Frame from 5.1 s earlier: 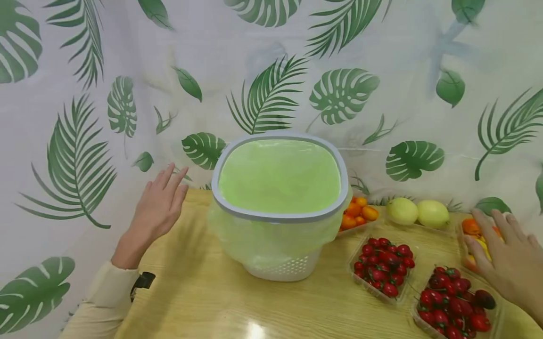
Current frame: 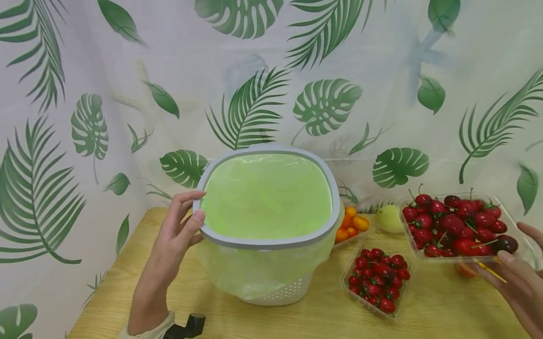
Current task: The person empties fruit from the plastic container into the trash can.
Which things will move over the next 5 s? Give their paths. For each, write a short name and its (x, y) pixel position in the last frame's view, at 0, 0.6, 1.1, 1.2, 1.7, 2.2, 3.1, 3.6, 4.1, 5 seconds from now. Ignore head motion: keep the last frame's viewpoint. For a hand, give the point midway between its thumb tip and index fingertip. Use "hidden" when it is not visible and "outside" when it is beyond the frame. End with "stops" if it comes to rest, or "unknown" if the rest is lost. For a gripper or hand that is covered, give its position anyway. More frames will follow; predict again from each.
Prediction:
clear plastic fruit container: (462, 229) (455, 200) (451, 194) (447, 194) (427, 193) (411, 167) (356, 147) (339, 146) (325, 149) (314, 155)
pile of red cherries and cherry tomatoes: (456, 227) (448, 198) (447, 192) (440, 192) (419, 191) (403, 166) (352, 147) (333, 150) (321, 155) (312, 163)
right hand: (496, 232) (491, 208) (488, 206) (485, 206) (469, 207) (453, 179) (402, 152) (378, 153) (364, 156) (349, 163)

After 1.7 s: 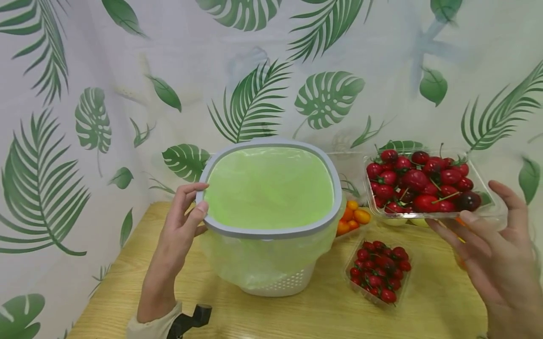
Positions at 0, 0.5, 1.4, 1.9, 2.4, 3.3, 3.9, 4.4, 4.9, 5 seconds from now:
clear plastic fruit container: (428, 186) (412, 160) (358, 140) (341, 138) (327, 142) (316, 148) (313, 150) stops
pile of red cherries and cherry tomatoes: (421, 184) (405, 159) (354, 140) (335, 142) (323, 148) (314, 156) (312, 157) (309, 160) (299, 175) (297, 177)
right hand: (470, 198) (455, 171) (404, 144) (380, 145) (366, 148) (351, 156) (350, 162) (348, 169) stops

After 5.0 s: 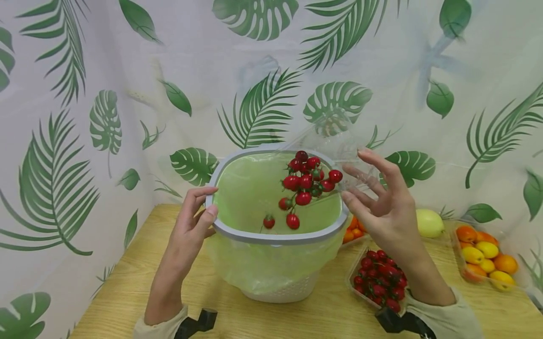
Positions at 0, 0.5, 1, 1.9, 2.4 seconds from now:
clear plastic fruit container: (322, 158) (322, 159) (324, 160) (340, 158) (396, 154)
right hand: (356, 178) (354, 180) (348, 186) (356, 186) (421, 180)

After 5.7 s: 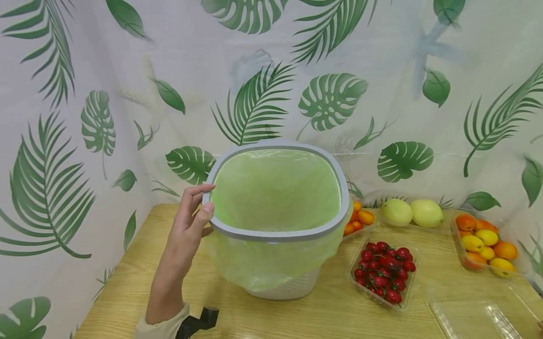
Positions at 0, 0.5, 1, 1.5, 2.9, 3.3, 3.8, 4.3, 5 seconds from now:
clear plastic fruit container: (383, 273) (383, 273) (383, 273) (383, 273) (369, 266) (369, 265) (373, 263) (390, 261) (414, 236)
pile of red cherry tomatoes: (384, 270) (384, 270) (384, 270) (384, 270) (369, 264) (369, 263) (371, 262) (385, 263) (409, 237)

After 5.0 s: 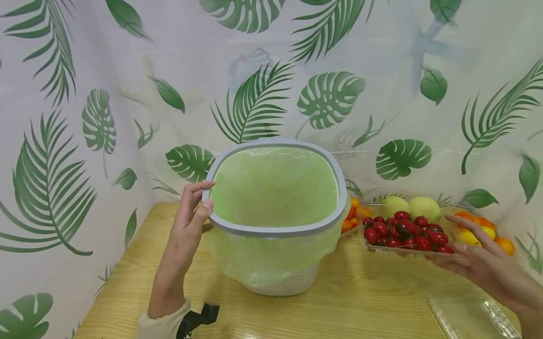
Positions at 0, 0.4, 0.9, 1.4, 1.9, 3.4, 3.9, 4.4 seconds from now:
clear plastic fruit container: (411, 232) (408, 211) (406, 193) (414, 184) (416, 176) (358, 154) (354, 153) (331, 148)
pile of red cherry tomatoes: (406, 233) (404, 211) (403, 194) (411, 185) (414, 177) (352, 155) (348, 154) (326, 152)
right hand: (445, 224) (445, 207) (448, 196) (460, 191) (465, 188) (406, 166) (393, 165) (370, 159)

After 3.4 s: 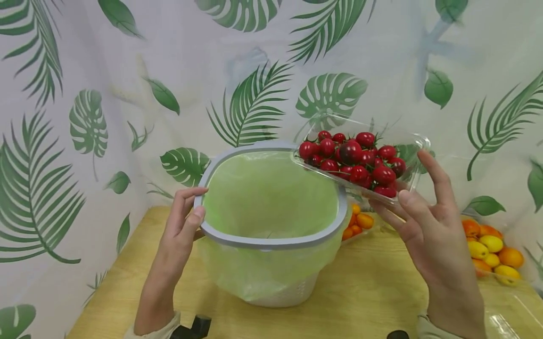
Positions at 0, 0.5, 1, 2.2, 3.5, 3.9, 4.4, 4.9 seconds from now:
clear plastic fruit container: (360, 160) (354, 158) (330, 153) (320, 146) (310, 146) (308, 146) stops
pile of red cherry tomatoes: (354, 161) (348, 159) (325, 156) (318, 151) (310, 151) (309, 151) (306, 153) (293, 169)
right hand: (411, 172) (397, 172) (372, 165) (360, 155) (339, 169) (335, 170) (332, 174) (330, 177)

